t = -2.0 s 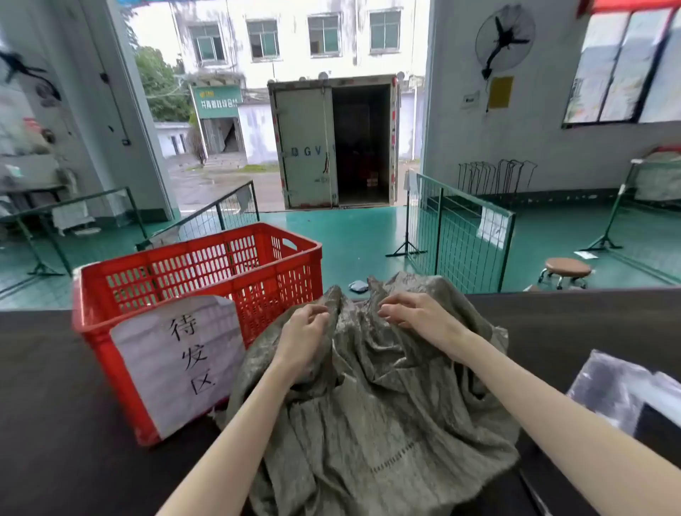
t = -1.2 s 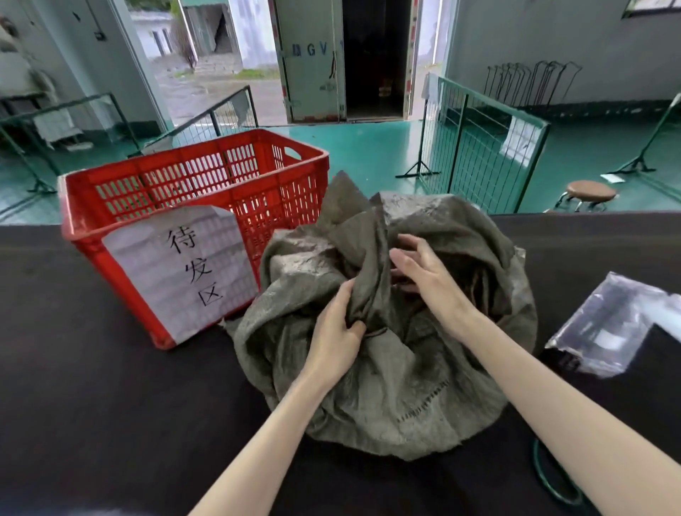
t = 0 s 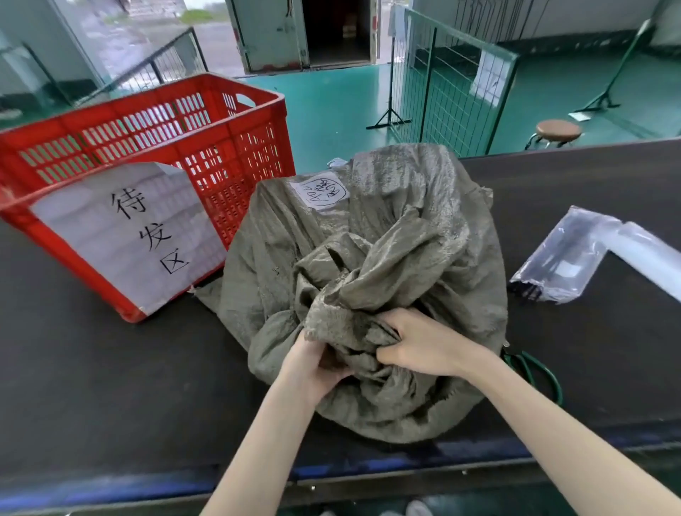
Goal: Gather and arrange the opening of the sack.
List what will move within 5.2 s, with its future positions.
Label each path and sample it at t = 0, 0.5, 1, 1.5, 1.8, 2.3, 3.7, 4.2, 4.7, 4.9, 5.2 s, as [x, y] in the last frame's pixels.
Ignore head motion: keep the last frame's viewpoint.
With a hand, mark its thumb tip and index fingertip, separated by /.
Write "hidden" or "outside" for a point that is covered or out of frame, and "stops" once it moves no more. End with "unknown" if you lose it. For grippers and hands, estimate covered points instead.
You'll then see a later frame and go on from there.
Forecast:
gray-green woven sack: [372, 293] [365, 294] [371, 316] [372, 318] [376, 319] [378, 320] [372, 319] [368, 314] [377, 309] [367, 306] [371, 308]
left hand: [335, 308]/[352, 314] [376, 349]/[386, 342] [426, 433]/[431, 388] [321, 351]/[332, 357] [343, 322]/[355, 338] [327, 327]/[360, 336] [330, 291]/[340, 310] [344, 300]/[370, 316] [359, 310]/[350, 311] [357, 307]/[353, 302] [355, 310]/[368, 307]
right hand: [376, 354]/[380, 356] [427, 278]/[434, 245] [383, 369]/[381, 354] [414, 372]/[403, 367] [383, 425]/[393, 419] [366, 352]/[368, 355] [394, 326]/[403, 295] [359, 365]/[347, 333] [369, 356]/[351, 344] [410, 307]/[403, 280] [396, 335]/[408, 302]

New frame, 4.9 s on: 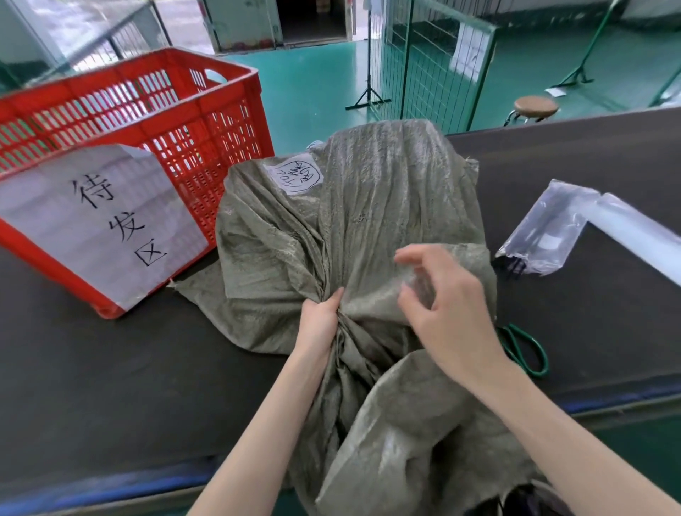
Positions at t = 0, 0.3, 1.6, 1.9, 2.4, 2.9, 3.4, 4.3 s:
left hand: [346, 289]/[342, 285] [344, 292]/[357, 289] [358, 293]/[361, 287] [355, 295]/[380, 303] [373, 300]/[376, 288] [371, 297]/[376, 286] [364, 287]/[386, 301] [377, 304]/[373, 284]
right hand: [401, 285]/[393, 258] [387, 315]/[398, 281] [386, 324]/[384, 300] [354, 334]/[349, 314] [359, 338]/[381, 306] [389, 335]/[386, 323] [357, 325]/[368, 293] [379, 350]/[396, 335]

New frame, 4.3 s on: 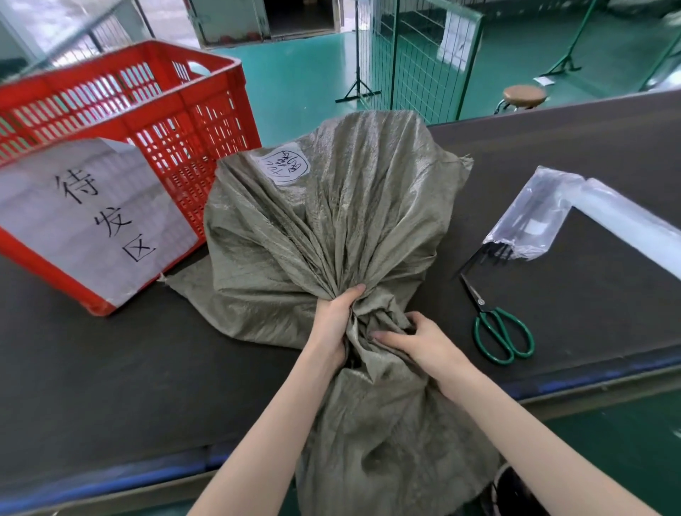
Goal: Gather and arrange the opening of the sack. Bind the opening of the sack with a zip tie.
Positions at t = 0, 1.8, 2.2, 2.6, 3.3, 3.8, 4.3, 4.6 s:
left hand: [366, 290]/[362, 271] [361, 301]/[367, 295] [376, 294]/[377, 307] [370, 277]/[398, 301] [369, 294]/[371, 287] [368, 288]/[363, 279] stops
right hand: [368, 335]/[385, 320] [381, 311]/[381, 313] [381, 327]/[378, 309] [378, 335]/[379, 319] [411, 313]/[426, 314] [483, 260]/[478, 252] [476, 268]/[472, 265] [501, 278]/[488, 271]

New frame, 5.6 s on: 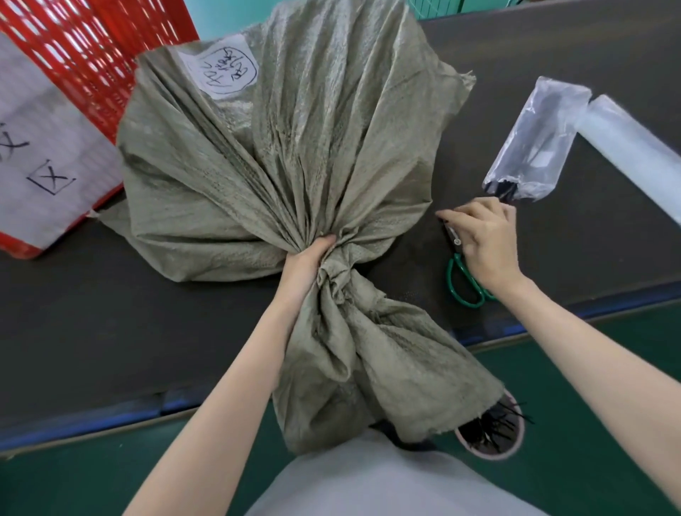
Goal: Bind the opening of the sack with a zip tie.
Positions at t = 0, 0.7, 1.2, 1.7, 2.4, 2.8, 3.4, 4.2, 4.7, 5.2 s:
black zip tie: [458, 220] [444, 286] [385, 262] [383, 262] [391, 228] [371, 204] [348, 158] [346, 147] [312, 174] [306, 172]
left hand: [332, 235]/[323, 224] [328, 242]/[338, 242] [271, 270]/[309, 276] [275, 286]/[275, 281] [219, 241]/[224, 234] [279, 182]/[290, 179] [301, 165]/[317, 170] [308, 172]/[318, 186] [312, 193]/[308, 188] [307, 189]/[303, 189]
right hand: [455, 215]/[442, 212] [402, 278]/[398, 283] [376, 270]/[363, 278] [376, 274]/[369, 280] [409, 221]/[418, 212] [382, 170]/[386, 169] [337, 122]/[338, 136] [309, 147]/[322, 160] [324, 132]/[336, 150] [332, 121]/[310, 131]

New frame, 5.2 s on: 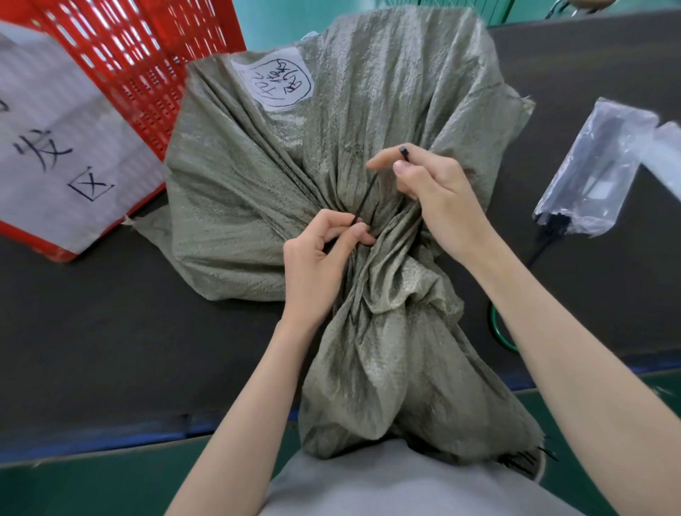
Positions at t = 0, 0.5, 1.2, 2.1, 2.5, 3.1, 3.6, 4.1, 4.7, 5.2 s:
black zip tie: [361, 207] [356, 205] [360, 203] [360, 203] [359, 203] [361, 200] [362, 204] [386, 204] [383, 208] [387, 210]
left hand: [359, 224]/[357, 226] [356, 223]/[354, 222] [357, 221]/[355, 220] [357, 220]/[356, 221] [357, 219]/[355, 221] [357, 219]/[357, 222] [354, 217]/[357, 220] [357, 219]/[359, 222] [365, 206]/[367, 200] [373, 209]/[372, 209]
right hand: [396, 158]/[370, 165] [382, 165]/[374, 145] [386, 178]/[400, 174] [385, 177]/[399, 175] [387, 178]/[401, 175] [381, 188]/[390, 191] [372, 209]/[377, 207] [391, 154]/[388, 175] [374, 168]/[386, 195] [389, 150]/[400, 178]

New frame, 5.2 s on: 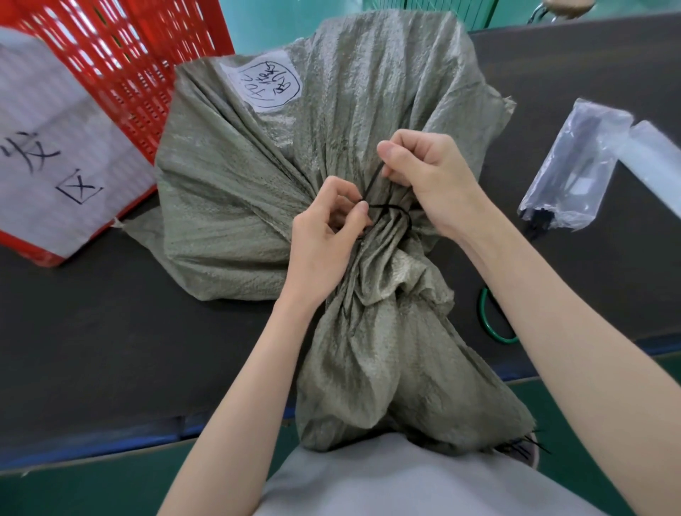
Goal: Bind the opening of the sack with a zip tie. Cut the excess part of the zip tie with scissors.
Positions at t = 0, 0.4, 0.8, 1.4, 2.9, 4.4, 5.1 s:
black zip tie: [377, 204] [373, 200] [371, 217] [370, 197] [362, 161] [323, 216] [298, 218]
green-handled scissors: [490, 313] [490, 313] [490, 313] [490, 313] [490, 313] [503, 212] [409, 302]
left hand: [363, 204]/[362, 203] [357, 222]/[352, 223] [355, 226]/[349, 228] [356, 224]/[350, 226] [362, 226]/[355, 231] [337, 219]/[353, 227] [294, 207]/[311, 229]
right hand: [377, 146]/[388, 173] [403, 126]/[412, 145] [395, 120]/[385, 177] [374, 149]/[392, 172] [494, 248]/[493, 247] [483, 237]/[514, 205] [432, 287]/[376, 265]

